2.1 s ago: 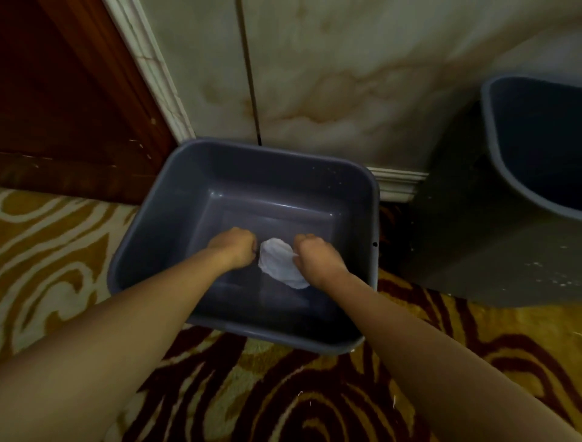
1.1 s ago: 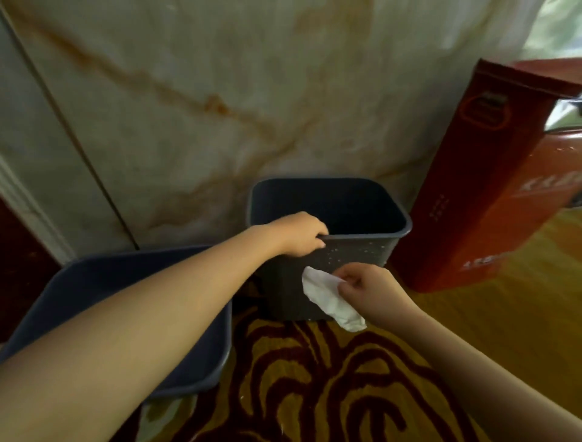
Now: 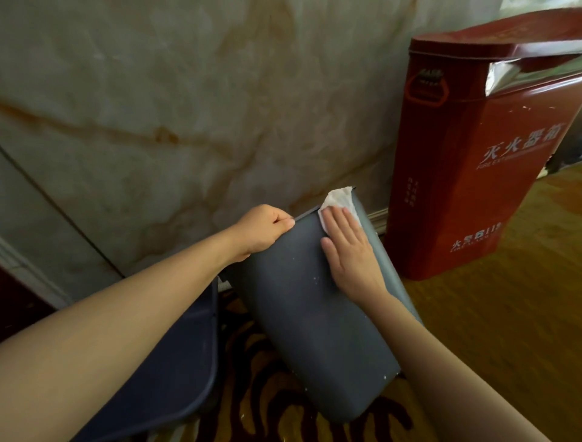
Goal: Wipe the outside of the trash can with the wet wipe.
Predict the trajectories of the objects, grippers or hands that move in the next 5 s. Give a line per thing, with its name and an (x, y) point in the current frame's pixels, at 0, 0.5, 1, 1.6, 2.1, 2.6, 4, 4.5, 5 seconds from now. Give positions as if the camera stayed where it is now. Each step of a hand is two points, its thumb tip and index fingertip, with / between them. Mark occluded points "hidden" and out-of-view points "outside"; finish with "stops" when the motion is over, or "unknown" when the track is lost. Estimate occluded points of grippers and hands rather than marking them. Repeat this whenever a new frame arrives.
white wet wipe: (338, 206) (326, 217) (325, 213) (375, 269) (346, 195) (377, 280) hidden (344, 240) (329, 213)
gray plastic trash can: (320, 305) (299, 290) (301, 292) (300, 283) (307, 289) (303, 282) hidden (317, 272) (322, 271)
left hand: (292, 220)/(290, 239) (277, 210)/(279, 215) (283, 212)/(285, 216) (283, 209)/(286, 217) (290, 212)/(291, 229) (289, 214)/(286, 213) unknown
right hand: (324, 235)/(326, 206) (278, 274)/(274, 242) (317, 228)/(329, 200) (367, 273)/(382, 258) (334, 205)/(348, 189) (366, 284)/(374, 268) unknown

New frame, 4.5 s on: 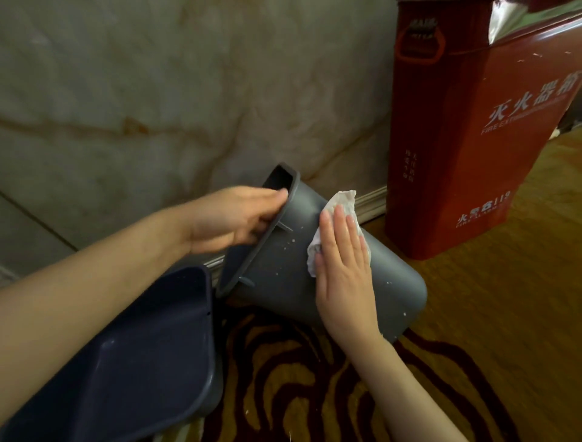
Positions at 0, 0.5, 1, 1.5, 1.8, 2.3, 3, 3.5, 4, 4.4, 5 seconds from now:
white wet wipe: (333, 226) (312, 198) (407, 256) (293, 225) (382, 249) (391, 219) (353, 233) (358, 219) (278, 212) (356, 226) (299, 237)
gray plastic trash can: (314, 260) (322, 261) (317, 254) (326, 253) (317, 244) (307, 243) (310, 233) (300, 233) (300, 262) (293, 260) (287, 267)
left hand: (289, 197)/(308, 217) (294, 191)/(316, 196) (288, 186)/(304, 194) (282, 164)/(287, 171) (273, 162)/(281, 165) (272, 158)/(278, 161) (284, 143)/(296, 165) (266, 197)/(286, 208) (264, 167)/(279, 187) (273, 166)/(287, 176) (267, 156)/(278, 158)
right hand: (322, 255)/(329, 211) (297, 227)/(302, 188) (405, 262)/(411, 241) (278, 261)/(272, 218) (369, 275)/(376, 243) (384, 225)/(380, 214) (348, 244)/(351, 216) (354, 225)/(357, 205) (258, 245)/(261, 205) (341, 239)/(352, 216) (280, 262)/(283, 228)

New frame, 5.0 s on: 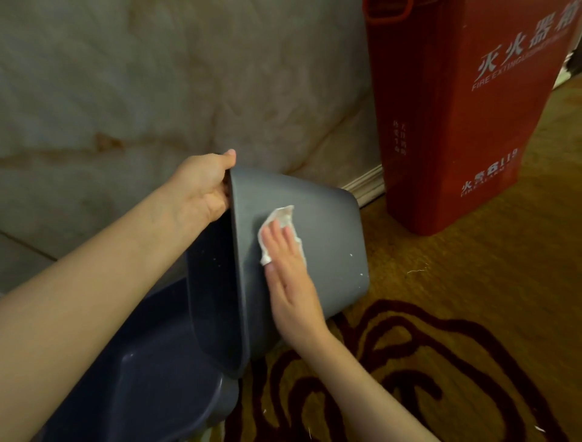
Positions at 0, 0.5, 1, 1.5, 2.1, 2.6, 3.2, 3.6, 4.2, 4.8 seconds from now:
white wet wipe: (280, 232) (269, 224) (374, 242) (267, 253) (360, 257) (374, 247) (333, 233) (269, 235) (358, 240) (299, 254)
gray plastic trash can: (277, 264) (290, 260) (276, 261) (286, 250) (281, 243) (286, 235) (284, 238) (303, 252) (287, 240) (286, 243)
left hand: (240, 151)/(250, 152) (252, 141)/(264, 148) (241, 189)/(253, 176) (250, 174)/(258, 165) (254, 161)/(267, 155) (288, 274)/(308, 256) (299, 224)/(298, 251) (267, 167)/(260, 194) (233, 164)/(242, 173) (230, 169)/(244, 177)
right hand: (267, 261)/(264, 225) (261, 258)/(256, 216) (366, 251)/(369, 234) (255, 288)/(250, 248) (357, 269)/(359, 249) (378, 252)/(376, 248) (330, 253)/(334, 221) (259, 274)/(253, 233) (349, 254)/(348, 230) (289, 287)/(287, 250)

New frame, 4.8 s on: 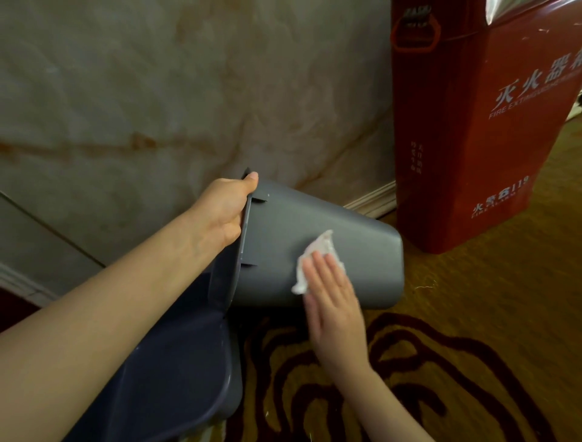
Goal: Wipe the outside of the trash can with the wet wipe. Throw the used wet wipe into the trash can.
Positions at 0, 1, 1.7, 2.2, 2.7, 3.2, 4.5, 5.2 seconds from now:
white wet wipe: (317, 260) (396, 241) (339, 213) (294, 191) (322, 196) (395, 232) (333, 306) (288, 239)
gray plastic trash can: (305, 248) (305, 240) (301, 236) (297, 234) (303, 244) (304, 240) (294, 248) (272, 248)
left hand: (258, 175)/(270, 183) (271, 163)/(282, 167) unknown
right hand: (306, 290)/(306, 255) (386, 253)/(387, 233) unknown

